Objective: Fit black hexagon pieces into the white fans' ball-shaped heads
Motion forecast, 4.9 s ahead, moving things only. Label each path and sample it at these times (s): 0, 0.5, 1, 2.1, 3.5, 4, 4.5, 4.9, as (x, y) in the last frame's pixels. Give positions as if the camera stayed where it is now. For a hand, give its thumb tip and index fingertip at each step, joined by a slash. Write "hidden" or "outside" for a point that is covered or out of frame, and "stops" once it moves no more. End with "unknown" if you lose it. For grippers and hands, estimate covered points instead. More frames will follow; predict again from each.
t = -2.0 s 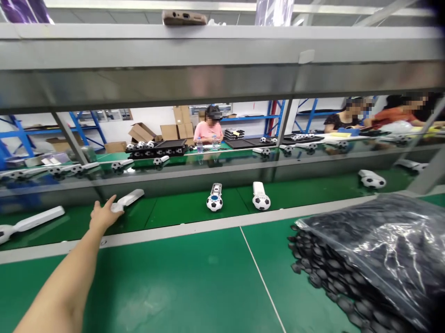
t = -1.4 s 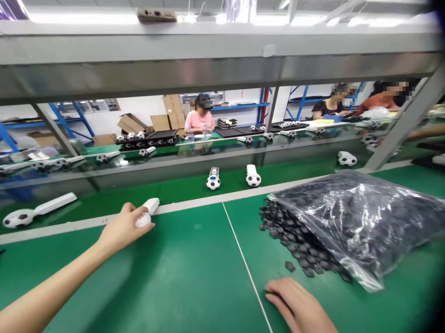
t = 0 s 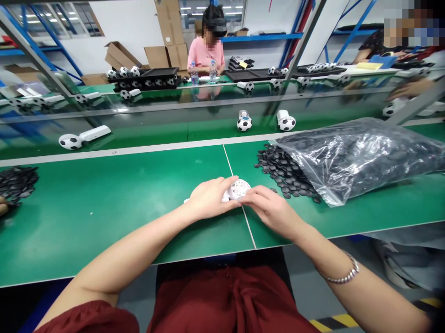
white handheld fan with ball-shaped head: (229, 192) (229, 192) (231, 193) (219, 189) (226, 187) stops
black hexagon piece: (251, 198) (240, 199) (240, 199) (223, 201) hidden hidden hidden hidden
black hexagon piece: hidden hidden hidden (239, 203) (224, 208) stops
left hand: (243, 204)/(238, 179) (241, 204)/(238, 180) (233, 204)/(236, 179) (237, 216)/(237, 180) (232, 213)/(241, 195) (227, 214)/(242, 198) (236, 213)/(242, 198) (233, 212)/(241, 198)
right hand: (247, 202)/(239, 204) (244, 199)/(245, 182) (261, 188)/(260, 183) (243, 201)/(242, 203) (282, 190)/(284, 190) (250, 205)/(244, 207) (238, 206)/(240, 204) (242, 197)/(248, 198)

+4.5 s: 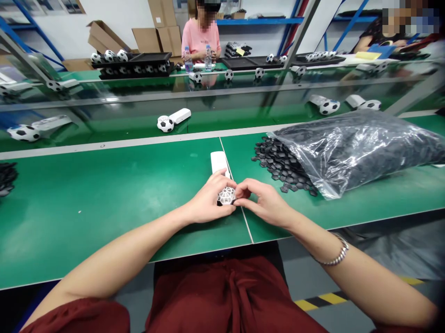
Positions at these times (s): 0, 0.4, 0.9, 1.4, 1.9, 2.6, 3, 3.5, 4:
white handheld fan with ball-shaped head: (223, 182) (228, 182) (232, 186) (228, 185) (227, 185) (231, 188) (230, 186) (228, 178) (187, 112)
black hexagon piece: (233, 202) (233, 201) (235, 209) (229, 206) (221, 205) hidden hidden hidden hidden
black hexagon piece: hidden hidden hidden hidden (234, 197) (229, 203) (228, 203) (218, 195) hidden
left hand: (233, 207)/(240, 192) (230, 206)/(239, 192) (232, 214)/(242, 197) (232, 215)/(234, 187) (216, 211)/(237, 191) (229, 211)/(232, 193) (230, 209)/(231, 192) (216, 202)/(222, 181) (194, 133)/(184, 118)
right hand: (236, 200)/(238, 198) (240, 191)/(246, 192) (274, 178)/(274, 176) (262, 188)/(260, 189) (239, 197)/(234, 199) (233, 203)/(232, 205) (230, 201)/(234, 202) (251, 204)/(251, 203) (273, 184)/(272, 182)

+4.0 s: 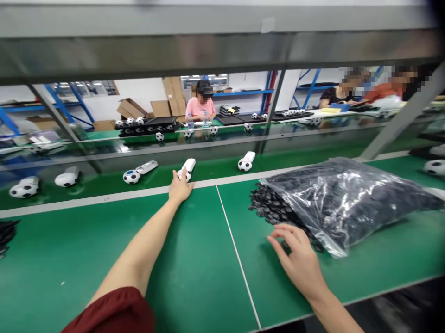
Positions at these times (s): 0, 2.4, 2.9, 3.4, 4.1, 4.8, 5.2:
white handheld fan with ball-shaped head: (187, 169) (221, 164) stops
white handheld fan with ball-shaped head: (68, 178) (111, 172) (124, 170) (159, 207) (208, 256) (215, 274) (213, 272)
black hexagon piece: hidden hidden hidden hidden (272, 238) (243, 263) (233, 263)
left hand: (193, 183)/(185, 169) (137, 180)/(128, 171) (137, 177)/(131, 168) (172, 221)/(168, 204) (226, 270)/(219, 233) (236, 269)/(229, 227) (235, 266)/(231, 231)

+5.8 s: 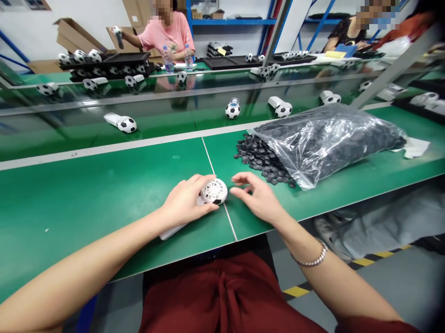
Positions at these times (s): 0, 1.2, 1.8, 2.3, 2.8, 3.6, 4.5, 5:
white handheld fan with ball-shaped head: (203, 198) (201, 190) (198, 187) (202, 190) (207, 187) (198, 184) (205, 185) (196, 191)
black hexagon piece: (217, 202) (207, 201) (208, 202) (206, 203) hidden hidden hidden hidden
black hexagon piece: hidden (222, 203) (221, 204) (220, 205) (211, 205) (203, 203) (202, 202) hidden
black hexagon piece: hidden hidden hidden hidden (247, 174) (217, 202) (215, 202) (191, 203)
left hand: (216, 205)/(216, 178) (229, 215)/(223, 181) (227, 213)/(223, 184) (224, 217)/(222, 183) (219, 214)/(226, 187) (217, 214)/(223, 191) (220, 213)/(222, 189) (194, 211)/(201, 182)
right hand: (235, 187)/(235, 179) (225, 203)/(226, 204) (223, 205)/(226, 204) (250, 167)/(251, 167) (247, 176)/(246, 175) (221, 202)/(220, 203) (247, 167)/(245, 166) (226, 186)/(225, 186)

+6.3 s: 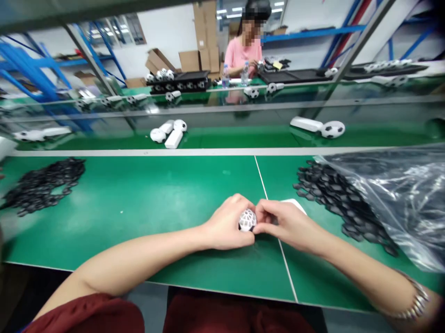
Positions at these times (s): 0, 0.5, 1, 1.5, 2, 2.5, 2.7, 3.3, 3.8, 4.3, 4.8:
white handheld fan with ball-shaped head: (259, 216) (244, 162) (255, 119) stops
white handheld fan with ball-shaped head: (161, 132) (161, 132) (161, 132) (201, 119) (240, 198) (290, 245) (289, 244) (275, 241) (279, 240) (275, 234) (273, 227)
black hexagon piece: hidden hidden hidden hidden hidden (325, 228) (312, 223) (293, 228) (299, 228) (286, 226) (275, 224)
left hand: (253, 234)/(256, 216) (237, 176)/(234, 162) (217, 126)/(216, 120) (191, 142)/(192, 133) (203, 209)/(218, 188) (256, 231)/(249, 205) (272, 234)/(261, 205) (281, 235)/(280, 219) (280, 237)/(283, 208) (279, 236)/(281, 202) (277, 231)/(280, 204)

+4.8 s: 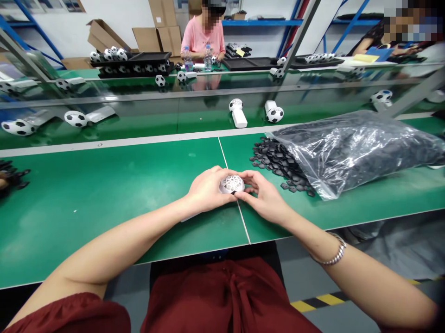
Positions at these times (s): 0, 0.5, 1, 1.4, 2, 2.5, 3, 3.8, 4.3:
white handheld fan with ball-shaped head: (222, 188) (216, 188) (211, 187) (210, 186) (209, 186) (207, 184) (207, 184) (214, 179) (215, 181)
black hexagon piece: (234, 192) (226, 193) (220, 194) (219, 193) (215, 194) (214, 192) (213, 194) hidden hidden
black hexagon piece: hidden hidden (256, 169) (244, 185) (237, 192) (229, 195) (228, 194) (216, 198) (214, 198)
black hexagon piece: hidden hidden hidden hidden hidden hidden hidden (250, 174) (238, 192)
left hand: (236, 198)/(237, 176) (220, 194)/(232, 173) (209, 190)/(233, 175) (209, 189)/(231, 174) (219, 202)/(229, 175) (231, 200)/(228, 176) (230, 201)/(229, 179) (220, 205)/(231, 182) (216, 207)/(231, 184)
right hand: (237, 194)/(236, 178) (261, 166)/(262, 163) (258, 172)/(260, 174) (249, 184)/(243, 185) (241, 195)/(241, 196) (231, 194)/(233, 196) (235, 186)/(240, 186) (253, 176)/(248, 176) (239, 192)/(241, 191)

